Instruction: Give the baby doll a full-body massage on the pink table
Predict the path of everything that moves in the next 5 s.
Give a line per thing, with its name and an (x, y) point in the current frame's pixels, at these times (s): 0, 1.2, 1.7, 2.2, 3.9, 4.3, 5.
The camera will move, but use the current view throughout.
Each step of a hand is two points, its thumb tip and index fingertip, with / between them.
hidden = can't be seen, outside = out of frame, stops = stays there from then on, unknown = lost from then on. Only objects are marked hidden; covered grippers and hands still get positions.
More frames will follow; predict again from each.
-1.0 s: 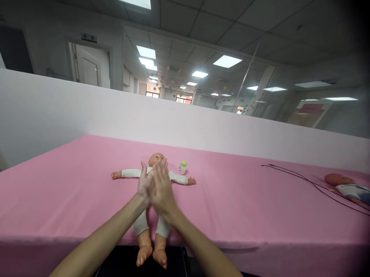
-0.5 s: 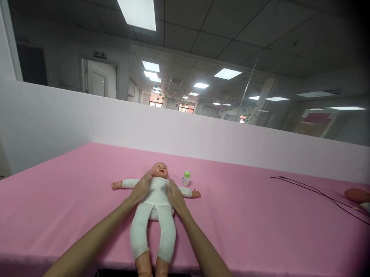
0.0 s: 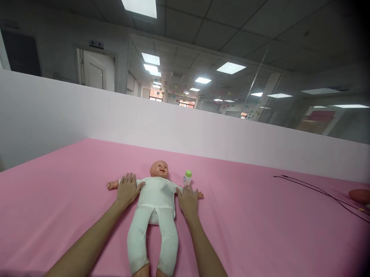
baby doll in white onesie: (156, 202) (155, 203) (155, 205) (155, 207) stops
left hand: (142, 182)/(135, 174) (118, 184)/(115, 183) (140, 183)/(140, 179) (133, 198)/(133, 198) (144, 167)/(140, 174) (148, 166)/(147, 167) (143, 171)/(143, 166)
right hand: (177, 187)/(182, 186) (192, 187)/(197, 192) (182, 189)/(182, 186) (179, 203)/(175, 199) unknown

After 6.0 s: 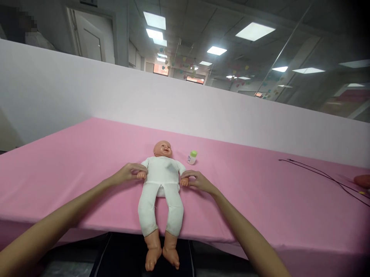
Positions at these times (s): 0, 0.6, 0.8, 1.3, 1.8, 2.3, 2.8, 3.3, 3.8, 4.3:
left hand: (145, 176)/(147, 174) (151, 147)/(147, 153) (146, 158)/(145, 157) (148, 161)/(148, 161) (150, 147)/(147, 153) (140, 182)/(145, 178) (127, 156)/(122, 155) (147, 166)/(149, 167) (157, 159)/(164, 153) (187, 144)/(194, 150)
right hand: (184, 182)/(181, 179) (176, 154)/(175, 158) (180, 161)/(179, 160) (181, 165)/(179, 162) (176, 153)/(175, 158) (182, 183)/(180, 176) (199, 166)/(201, 168) (179, 170)/(177, 166) (191, 158)/(189, 157) (194, 156)/(190, 150)

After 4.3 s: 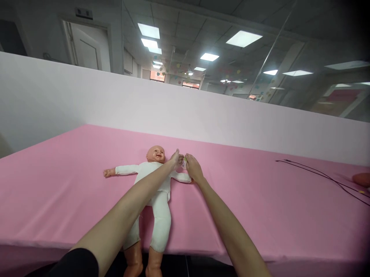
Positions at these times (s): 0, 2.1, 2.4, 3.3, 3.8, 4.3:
left hand: (179, 148)/(187, 154) (126, 264)/(160, 240) (112, 262)/(148, 237) (143, 181)/(143, 173) (155, 175)/(157, 167) (144, 189)/(146, 176)
right hand: (188, 161)/(183, 155) outside/(128, 254) outside/(130, 255) (165, 203)/(167, 191) (151, 179)/(152, 168) (154, 191)/(157, 178)

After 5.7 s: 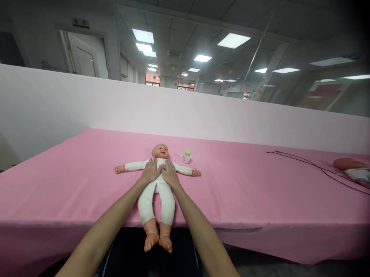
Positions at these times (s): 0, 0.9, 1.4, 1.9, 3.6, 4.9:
left hand: (164, 165)/(157, 159) (161, 163)/(155, 159) (156, 174)/(154, 167) (161, 164)/(156, 160) (132, 222)/(130, 212) (138, 188)/(139, 184)
right hand: (163, 167)/(164, 159) (164, 166)/(167, 160) (161, 176)/(164, 167) (161, 165)/(163, 159) unknown

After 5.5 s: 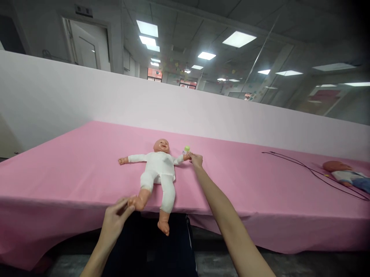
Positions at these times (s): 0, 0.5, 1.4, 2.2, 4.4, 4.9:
left hand: (136, 202)/(138, 199) (151, 168)/(151, 167) (143, 177)/(145, 174) (146, 206)/(148, 206) (148, 225)/(148, 217) (148, 224)/(146, 214)
right hand: (187, 152)/(188, 155) (172, 155)/(172, 157) (178, 150)/(178, 153) (187, 154)/(189, 158) unknown

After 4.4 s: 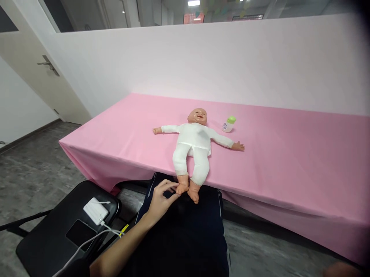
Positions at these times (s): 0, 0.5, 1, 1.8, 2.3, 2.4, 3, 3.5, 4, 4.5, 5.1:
left hand: (180, 192)/(180, 185) (180, 191)/(178, 183) (168, 131)/(166, 127) (169, 120)/(165, 121) (189, 128)/(188, 127) (182, 123)/(181, 125) (190, 133)/(190, 131) (173, 121)/(174, 125) (185, 127)/(183, 128) (188, 130)/(186, 130) (177, 121)/(177, 128)

